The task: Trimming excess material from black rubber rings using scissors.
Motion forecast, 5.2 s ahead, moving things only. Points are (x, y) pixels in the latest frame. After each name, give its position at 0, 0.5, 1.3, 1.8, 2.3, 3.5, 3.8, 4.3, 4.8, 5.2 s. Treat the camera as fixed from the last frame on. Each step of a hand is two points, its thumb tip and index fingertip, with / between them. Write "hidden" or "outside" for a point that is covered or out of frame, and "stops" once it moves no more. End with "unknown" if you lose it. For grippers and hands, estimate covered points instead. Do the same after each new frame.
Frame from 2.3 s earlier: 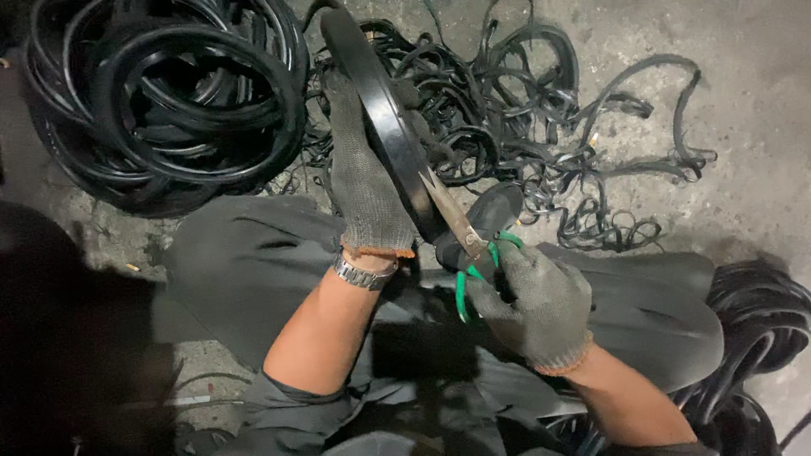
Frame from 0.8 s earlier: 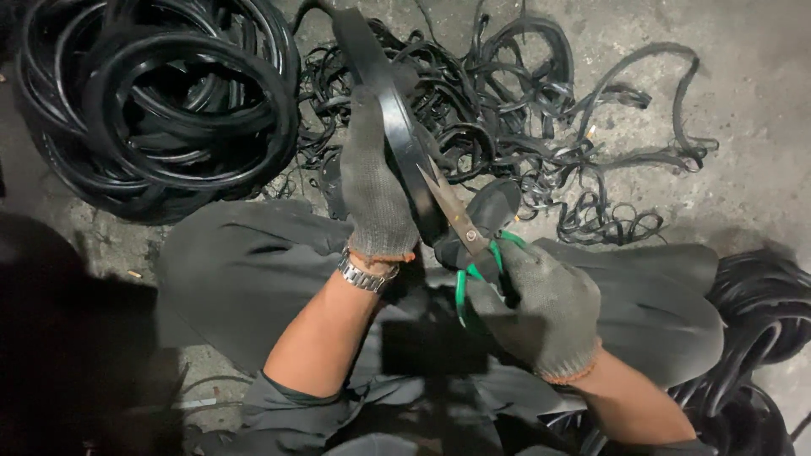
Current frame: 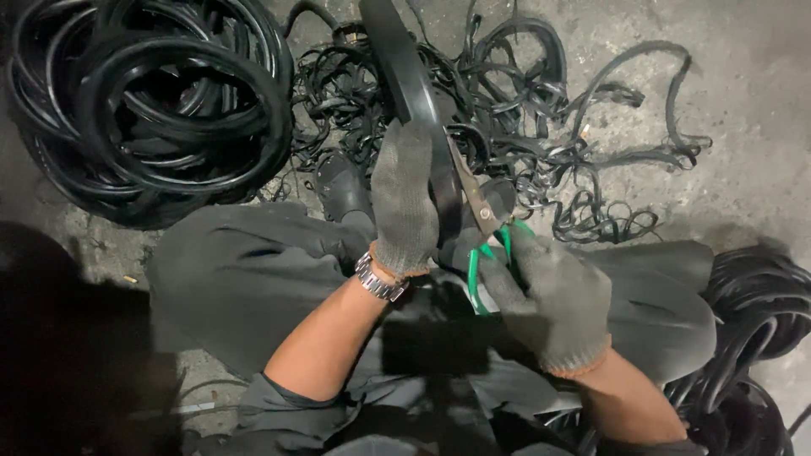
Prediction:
black rubber ring: (413, 114) (398, 106) (426, 123) (397, 116) (364, 125) (392, 115) (408, 118) (429, 124) (466, 133) (474, 148)
green-handled scissors: (484, 218) (478, 233) (581, 208) (516, 215) (462, 241) (472, 234) (481, 231) (496, 216) (534, 194) (565, 204)
left hand: (421, 147)/(432, 125) (383, 127)/(412, 125) (401, 129)/(444, 143) (367, 105)/(422, 116) (326, 125)/(380, 129) (379, 136)/(420, 136) (415, 155)/(430, 146) (442, 158)/(460, 145) (487, 189)/(494, 192) (486, 184)/(483, 191)
right hand: (481, 259)/(505, 227) (478, 270)/(498, 240) (587, 214)/(570, 208) (525, 240)/(525, 214) (465, 285)/(487, 242) (470, 275)/(498, 249) (478, 272)/(509, 239) (490, 253)/(514, 235) (536, 228)/(543, 215) (562, 211)/(572, 192)

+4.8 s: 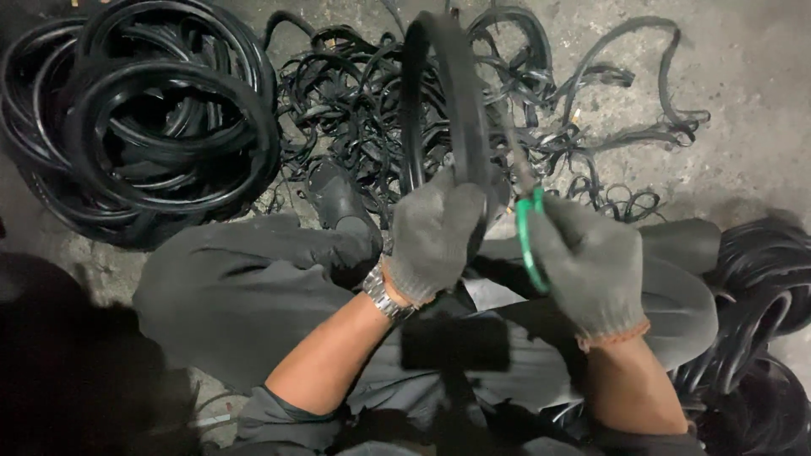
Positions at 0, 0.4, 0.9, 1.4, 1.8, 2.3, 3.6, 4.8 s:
black rubber ring: (450, 132) (458, 146) (401, 167) (336, 129) (324, 139) (339, 140) (345, 134) (392, 134)
green-handled scissors: (525, 187) (556, 196) (450, 236) (480, 225) (455, 244) (450, 241) (449, 238) (469, 223)
left hand: (474, 187)/(483, 189) (472, 182)/(471, 189) (356, 108)/(406, 109) (279, 107)/(364, 107) (269, 113)/(351, 94) (287, 118)/(364, 103) (304, 131)/(348, 115) (394, 152)/(425, 140)
right hand: (528, 222)/(536, 207) (553, 202)/(563, 182) (453, 274)/(453, 234) (485, 255)/(504, 212) (461, 279)/(478, 238) (453, 280)/(472, 248) (451, 277)/(477, 247) (468, 265)/(484, 233)

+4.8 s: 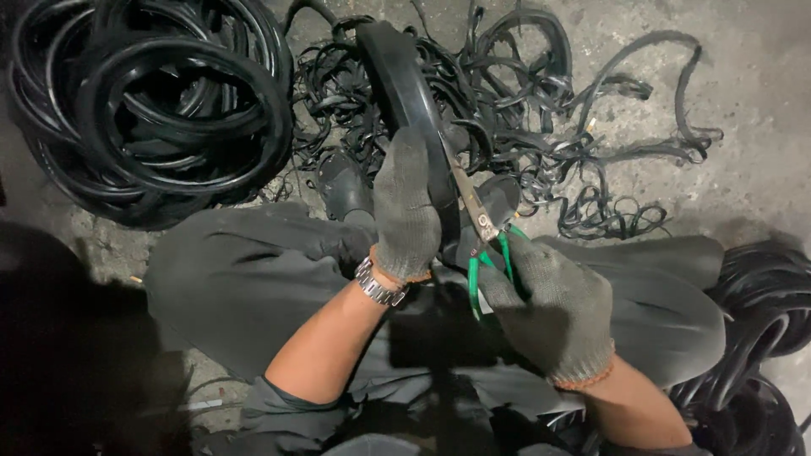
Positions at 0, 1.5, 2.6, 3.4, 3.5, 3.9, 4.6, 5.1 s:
black rubber ring: (412, 129) (364, 120) (386, 131) (409, 131) (412, 135) (452, 148) (407, 120) (360, 138)
green-handled scissors: (484, 224) (470, 238) (466, 235) (479, 229) (481, 224) (528, 186) (496, 218) (462, 244)
left hand: (413, 148)/(443, 137) (316, 97)/(375, 86) (347, 118)/(404, 110) (407, 143)/(430, 143) (413, 144)/(440, 145) (483, 180)/(490, 192) (371, 108)/(425, 114) (316, 117)/(364, 109)
right hand: (481, 266)/(499, 235) (479, 274)/(491, 239) (464, 276)/(489, 240) (474, 271)/(498, 242) (474, 263)/(499, 242) (532, 216)/(545, 198) (503, 247)/(511, 220) (466, 280)/(480, 244)

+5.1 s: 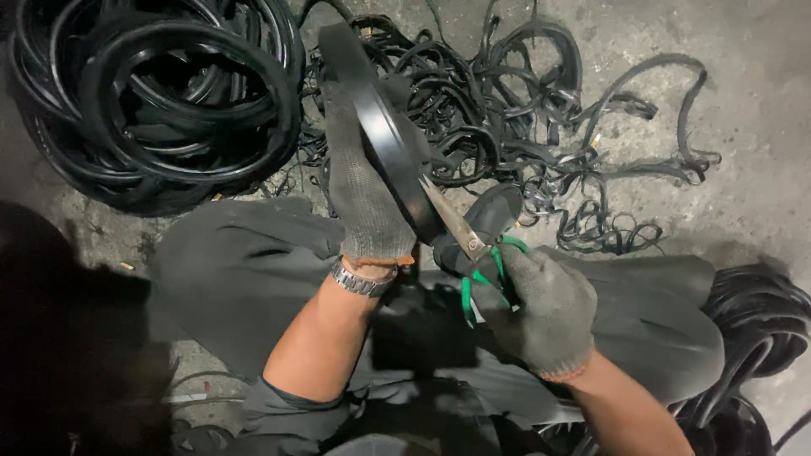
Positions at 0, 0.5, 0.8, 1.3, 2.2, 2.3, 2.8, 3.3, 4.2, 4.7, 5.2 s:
black rubber ring: (380, 133) (384, 129) (396, 130) (409, 124) (466, 151) (454, 137) (394, 119) (372, 130) (404, 126) (426, 120) (445, 133)
green-handled scissors: (473, 246) (471, 246) (474, 246) (485, 237) (543, 212) (536, 214) (487, 240) (473, 249) (483, 241) (494, 234) (552, 213)
left hand: (338, 109)/(386, 104) (345, 102)/(407, 95) (361, 110)/(419, 108) (408, 133)/(436, 127) (457, 136)/(496, 149) (426, 123)/(472, 145) (362, 110)/(414, 127) (322, 102)/(385, 96) (386, 129)/(424, 130) (423, 135)/(449, 137) (412, 131)/(455, 144)
right hand: (475, 282)/(491, 246) (468, 283)/(497, 250) (468, 288)/(496, 249) (483, 278)/(505, 241) (546, 241)/(556, 218) (536, 246)/(548, 218) (487, 282)/(503, 241) (472, 286)/(495, 251) (481, 286)/(503, 261) (490, 277)/(512, 238) (549, 246)/(564, 215)

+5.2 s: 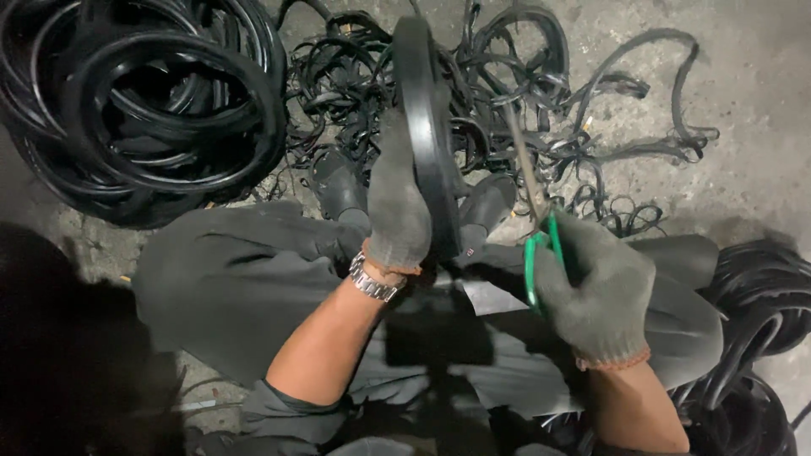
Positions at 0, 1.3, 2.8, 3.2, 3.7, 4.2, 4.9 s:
black rubber ring: (427, 134) (360, 138) (418, 125) (429, 139) (455, 146) (449, 129) (346, 124)
green-handled scissors: (539, 209) (465, 251) (502, 234) (507, 224) (559, 209) (525, 214) (472, 241)
left hand: (394, 134)/(438, 145) (324, 132)/(382, 122) (434, 154)/(454, 158) (452, 155)/(466, 161) (486, 173)/(469, 136) (417, 124)/(449, 124) (301, 111)/(363, 110)
right hand: (537, 242)/(551, 210) (464, 289)/(484, 261) (497, 283)/(516, 241) (510, 265)/(522, 239) (560, 233)/(573, 213) (529, 249)/(547, 216) (476, 283)/(495, 246)

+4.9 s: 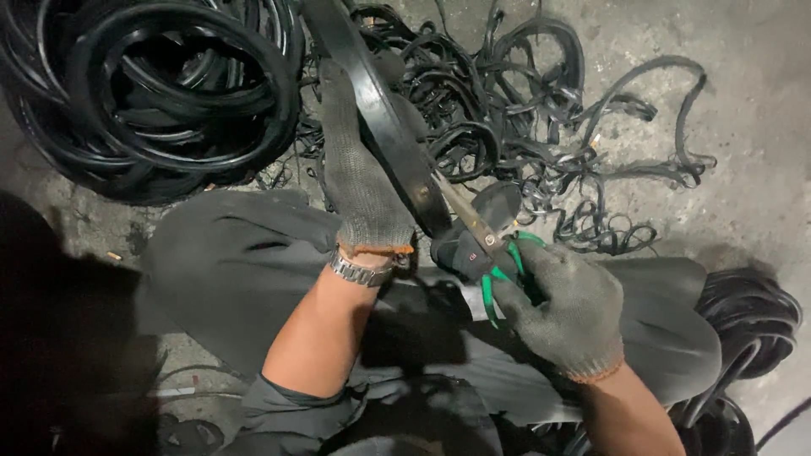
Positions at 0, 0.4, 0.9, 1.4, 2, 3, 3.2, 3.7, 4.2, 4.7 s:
black rubber ring: (379, 111) (384, 121) (402, 127) (415, 120) (445, 121) (385, 133) (357, 108) (370, 93) (407, 142) (614, 142)
green-handled scissors: (489, 241) (479, 244) (481, 243) (494, 238) (514, 222) (671, 167) (680, 125) (689, 134) (636, 128) outside
left hand: (336, 94)/(396, 99) (339, 88)/(398, 83) (366, 103)/(420, 107) (411, 128)/(438, 127) (460, 161)/(466, 130) (417, 77)/(449, 118) (352, 148)/(377, 161) (253, 133)/(292, 147) (284, 114)/(350, 133) (434, 126)/(439, 130)
right hand: (491, 283)/(512, 247) (482, 288)/(504, 252) (480, 286)/(509, 242) (491, 285)/(520, 244) (509, 265)/(535, 236) (632, 167)/(625, 152) (608, 153)/(626, 117) (662, 118)/(670, 116) (613, 126)/(572, 143) (730, 241)/(739, 207)

